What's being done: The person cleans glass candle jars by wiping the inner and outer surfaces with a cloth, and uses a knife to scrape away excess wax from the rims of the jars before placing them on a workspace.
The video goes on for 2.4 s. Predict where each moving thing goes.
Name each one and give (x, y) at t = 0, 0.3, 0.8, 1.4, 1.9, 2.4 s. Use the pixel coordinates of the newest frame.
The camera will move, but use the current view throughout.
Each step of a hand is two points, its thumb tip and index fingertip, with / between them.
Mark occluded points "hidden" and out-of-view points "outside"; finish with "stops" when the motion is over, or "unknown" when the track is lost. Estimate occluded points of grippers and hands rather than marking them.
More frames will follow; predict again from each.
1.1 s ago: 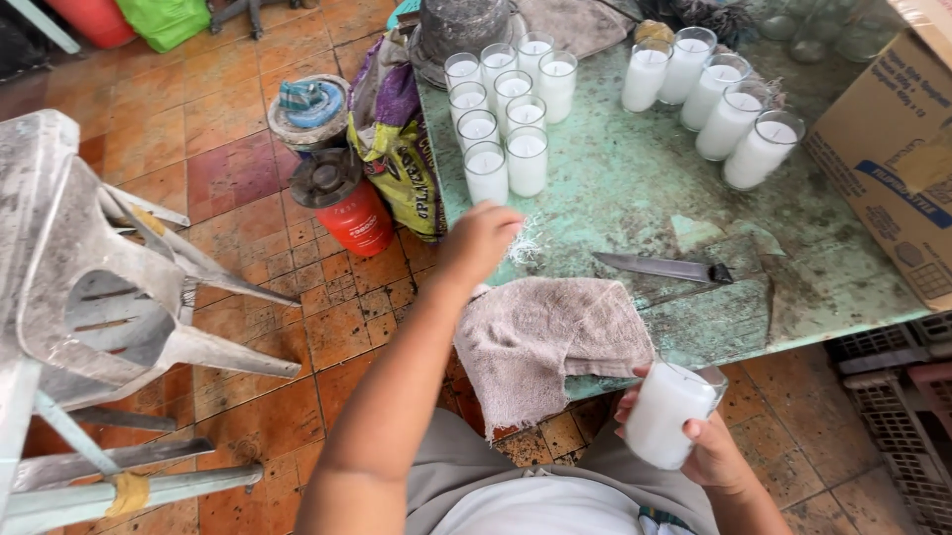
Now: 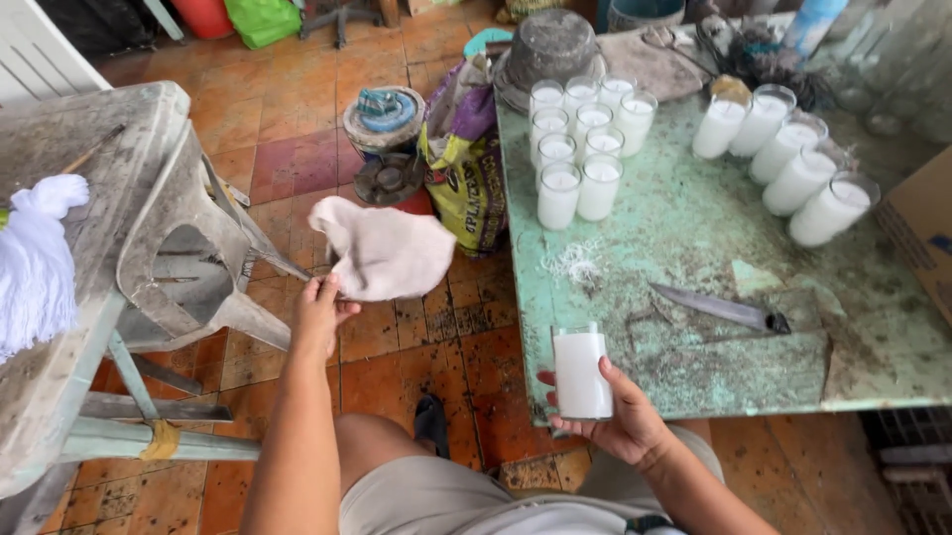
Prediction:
white candle in glass jar: (582, 372) (566, 352) (581, 380) (612, 365) (641, 336) (651, 349)
pinkish beige cloth: (384, 250) (406, 308) (526, 374) (540, 390) (573, 389) (580, 375)
left hand: (335, 274)/(341, 281) (369, 270)/(376, 270) (543, 341)/(541, 333) (565, 318)/(563, 327) (568, 316)/(584, 331) (609, 315)/(614, 317)
right hand: (603, 361)/(559, 353) (582, 350)/(560, 346) (604, 355)/(563, 349) (626, 333)/(604, 348) (627, 361)/(658, 313) (657, 367)/(666, 321)

